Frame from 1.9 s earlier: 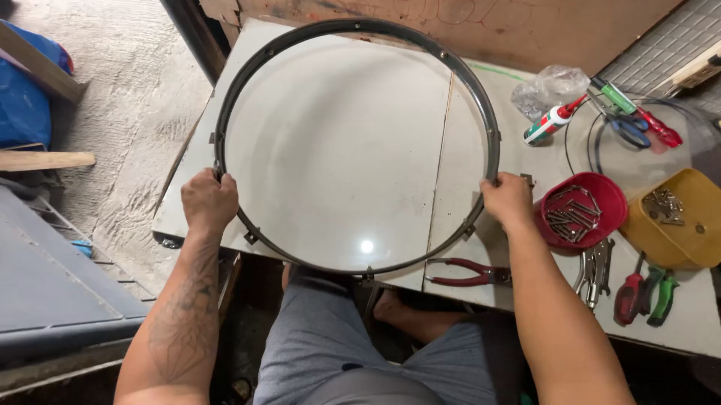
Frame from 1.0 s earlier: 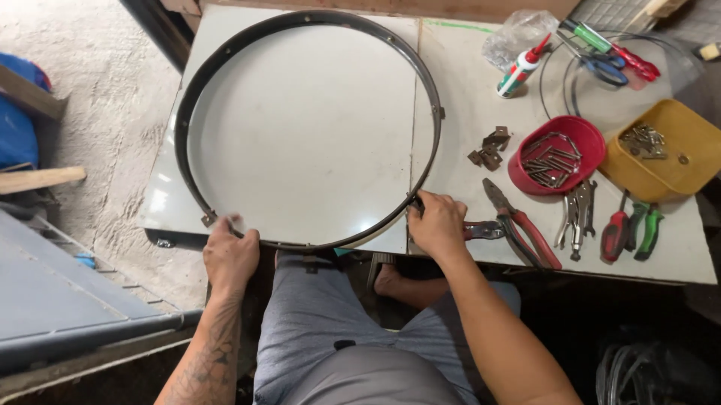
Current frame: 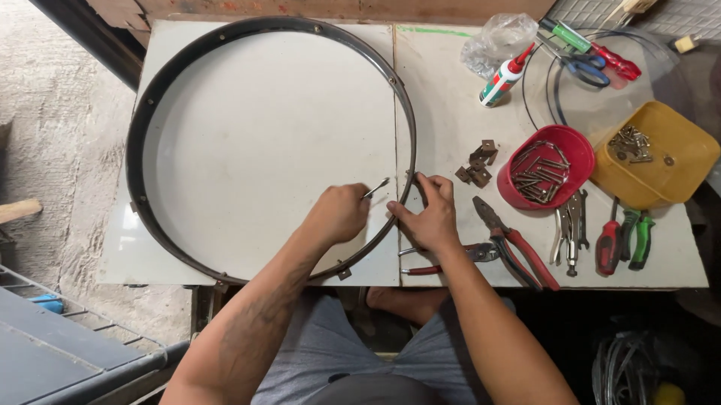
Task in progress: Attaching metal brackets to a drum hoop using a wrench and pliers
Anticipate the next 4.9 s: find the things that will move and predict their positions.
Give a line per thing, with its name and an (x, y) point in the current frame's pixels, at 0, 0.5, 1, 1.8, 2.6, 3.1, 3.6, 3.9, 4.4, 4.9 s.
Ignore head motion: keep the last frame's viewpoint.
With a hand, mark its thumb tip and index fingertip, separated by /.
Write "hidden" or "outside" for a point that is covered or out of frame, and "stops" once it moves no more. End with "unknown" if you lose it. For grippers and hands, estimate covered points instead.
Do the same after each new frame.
small silver wrench: (373, 191) (375, 186) (453, 256) (495, 264) (374, 187) (382, 185) (392, 190) (394, 180) (399, 150) (392, 157)
slip-joint pliers with dark red handles: (464, 256) (464, 256) (479, 255) (490, 245) (502, 242) stops
combination pliers with red and black handles: (506, 237) (506, 237) (506, 235) (513, 244) (526, 240) stops
left hand: (366, 201)/(366, 198) (377, 193)/(370, 191) (446, 276)/(447, 250) (491, 283)/(479, 252) (358, 204)/(364, 191) (366, 194)/(368, 193) (382, 205)/(380, 207) (391, 189)/(396, 176) (397, 129)/(396, 124) (390, 160)/(397, 153)
right hand: (390, 206)/(420, 177) (390, 208)/(412, 178) (503, 268)/(510, 248) (510, 291)/(525, 279) (390, 202)/(433, 174) (392, 201)/(425, 177) (397, 202)/(418, 179) stops

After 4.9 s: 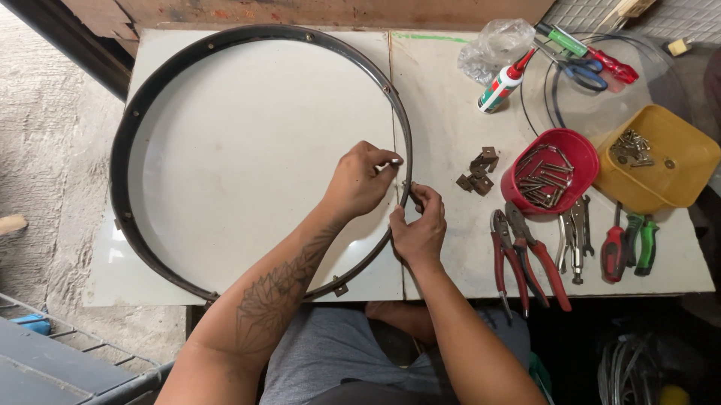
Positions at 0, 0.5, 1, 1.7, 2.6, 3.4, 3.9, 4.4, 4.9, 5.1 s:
small silver wrench: (391, 164) (390, 168) (399, 160) (397, 170) (399, 162) (395, 169) (387, 199) (386, 201) (396, 180) (397, 186)
left hand: (389, 168)/(397, 160) (385, 143)/(391, 152) (399, 132)/(407, 140) (402, 181)/(398, 185) (406, 133)/(389, 161) (407, 171)/(403, 180) (379, 206)/(387, 195) (381, 216)/(375, 210) (385, 180)/(384, 186) (400, 169)/(397, 174)

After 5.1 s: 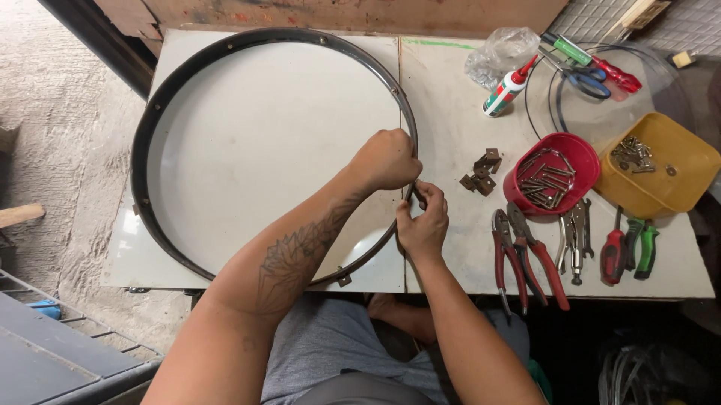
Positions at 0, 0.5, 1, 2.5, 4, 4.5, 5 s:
small silver wrench: (403, 182) (403, 196) (395, 201) (396, 205) (397, 209) (391, 205) (398, 205)
left hand: (406, 166)/(404, 170) (403, 205)/(398, 194) (390, 217)/(379, 218) (387, 224)/(375, 231) (385, 232)/(375, 239) (387, 218)/(369, 228) (416, 172)/(398, 181)
right hand: (403, 204)/(423, 187) (403, 205)/(421, 188) (402, 204)/(420, 187) (402, 204)/(420, 188) (402, 205)/(419, 189) (419, 204)/(419, 193) (416, 202)/(416, 194)

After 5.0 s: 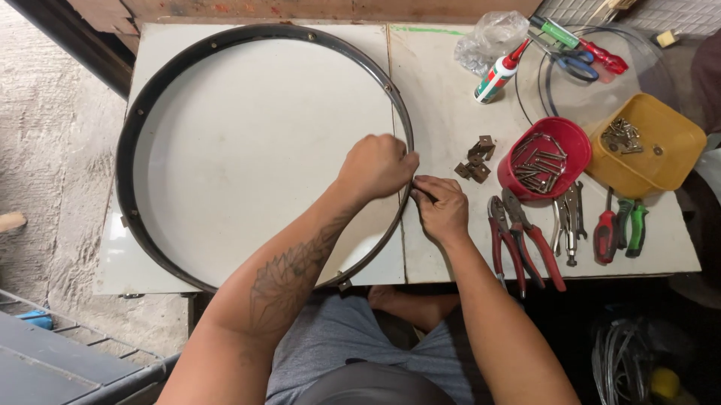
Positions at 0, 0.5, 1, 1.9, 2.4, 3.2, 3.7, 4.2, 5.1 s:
left hand: (414, 160)/(396, 170) (408, 207)/(392, 214) (394, 207)/(374, 217) (423, 154)/(404, 166) (393, 231)/(378, 239) (395, 194)/(378, 205) (412, 149)/(397, 162) (410, 186)/(391, 196) (397, 185)/(378, 194)

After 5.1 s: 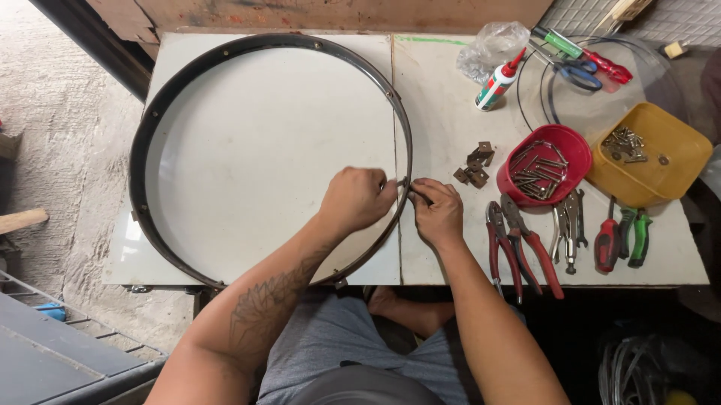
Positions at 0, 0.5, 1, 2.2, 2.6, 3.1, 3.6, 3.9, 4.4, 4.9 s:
small silver wrench: (395, 183) (396, 196) (397, 208) (399, 190) (394, 207) (396, 203) (397, 199) (398, 196) (396, 210) (309, 213)
left hand: (393, 187)/(376, 196) (406, 175)/(388, 188) (384, 237)/(377, 240) (398, 197)/(385, 212) (383, 233)/(372, 237) (407, 175)/(389, 188) (407, 178)/(391, 193) (396, 207)/(382, 215) (384, 241)/(376, 240) (299, 237)/(293, 254)

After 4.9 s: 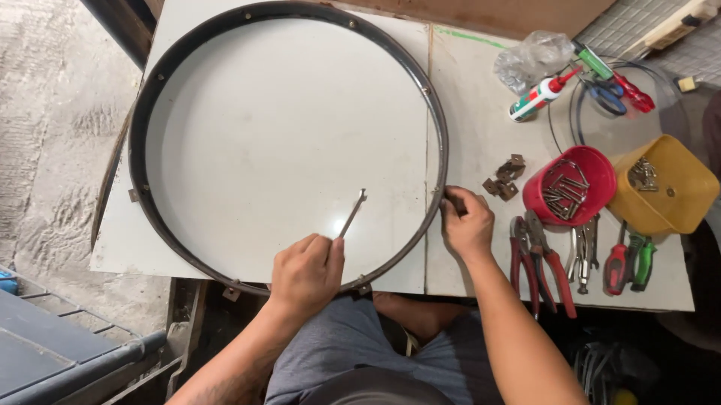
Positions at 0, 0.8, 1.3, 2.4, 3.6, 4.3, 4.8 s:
black drum hoop: (288, 150) (264, 130) (283, 138) (328, 158) (319, 159) stops
small silver wrench: (350, 217) (333, 230) (343, 240) (457, 190) (453, 196) (440, 209) (433, 217)
left hand: (339, 243)/(328, 259) (317, 255)/(311, 268) (331, 259)/(322, 274) (458, 179)/(431, 191) (451, 199)/(428, 214) (457, 193)/(434, 200) (417, 254)/(408, 247)

